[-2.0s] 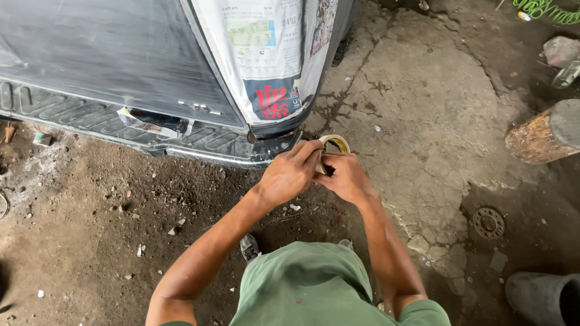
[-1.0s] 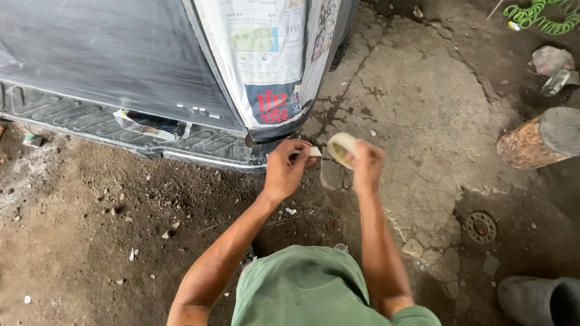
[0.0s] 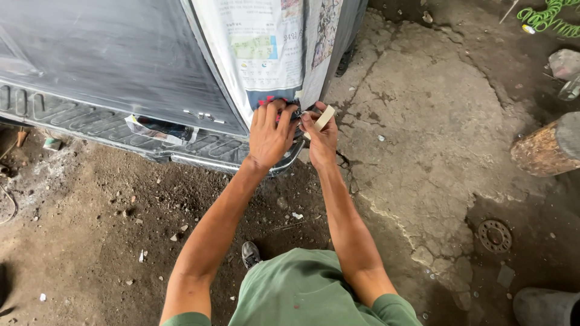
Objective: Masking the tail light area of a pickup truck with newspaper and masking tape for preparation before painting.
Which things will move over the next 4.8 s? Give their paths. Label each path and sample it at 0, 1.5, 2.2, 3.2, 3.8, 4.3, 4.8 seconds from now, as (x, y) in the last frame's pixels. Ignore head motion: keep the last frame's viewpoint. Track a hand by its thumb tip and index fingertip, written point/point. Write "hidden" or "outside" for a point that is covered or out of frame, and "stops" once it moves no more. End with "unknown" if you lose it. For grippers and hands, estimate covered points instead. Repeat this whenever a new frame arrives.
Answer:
masking tape roll: (320, 121) (325, 112) (347, 144) (380, 189) (347, 187) (311, 162) (301, 120)
left hand: (295, 121)/(293, 104) (288, 122)/(299, 109) (294, 140)/(292, 134) (384, 208)/(376, 202) (343, 203)/(340, 199) (177, 91)/(150, 69) outside
right hand: (307, 116)/(315, 103) (305, 111)/(317, 101) (323, 145)/(338, 135) (376, 216)/(381, 209) (342, 213)/(341, 205) (292, 191)/(290, 178) (258, 126)/(263, 83)

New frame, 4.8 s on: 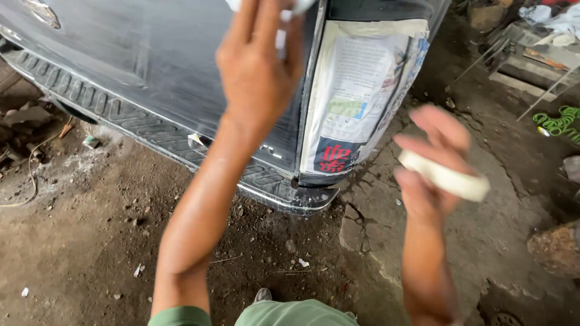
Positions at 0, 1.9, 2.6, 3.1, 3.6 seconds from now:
masking tape roll: (444, 176) outside outside outside outside
newspaper sheet with blue patch: (285, 13) outside outside outside outside
right hand: (406, 172)/(410, 143) outside outside outside outside

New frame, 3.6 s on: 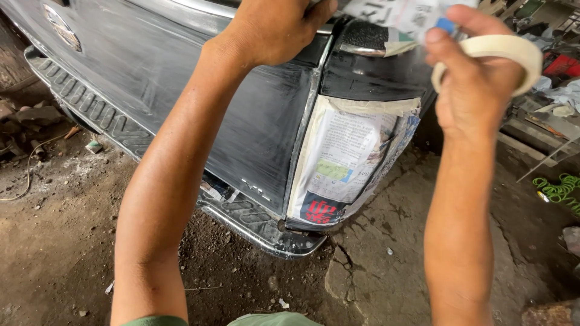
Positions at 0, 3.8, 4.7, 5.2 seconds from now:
masking tape roll: (488, 64) (380, 66) (353, 79) (373, 88)
newspaper sheet with blue patch: (399, 14) outside outside (354, 2)
left hand: (332, 10)/(325, 5) (274, 11)/(272, 21) unknown
right hand: (428, 39)/(445, 18) (319, 40)/(310, 30) (300, 45)/(289, 24) (308, 55)/(304, 29)

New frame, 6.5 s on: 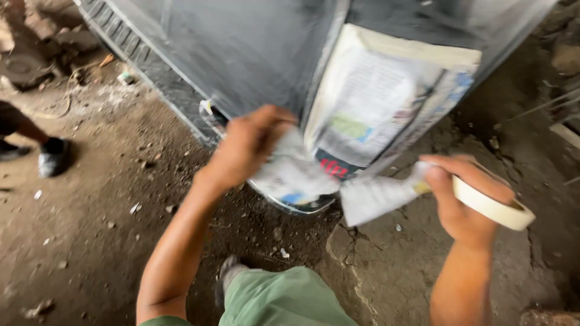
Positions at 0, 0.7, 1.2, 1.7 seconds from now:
masking tape roll: (489, 199) (294, 197) (331, 229) (481, 161)
newspaper sheet with blue patch: (290, 174) (267, 178) (257, 168) hidden
newspaper piece with yellow patch: (381, 197) (245, 148) stops
left hand: (283, 129)/(289, 121) (256, 172)/(250, 180) (243, 146)/(236, 152) unknown
right hand: (431, 167)/(430, 161) (265, 184)/(265, 177) (305, 212)/(310, 217) (414, 90)/(462, 66)

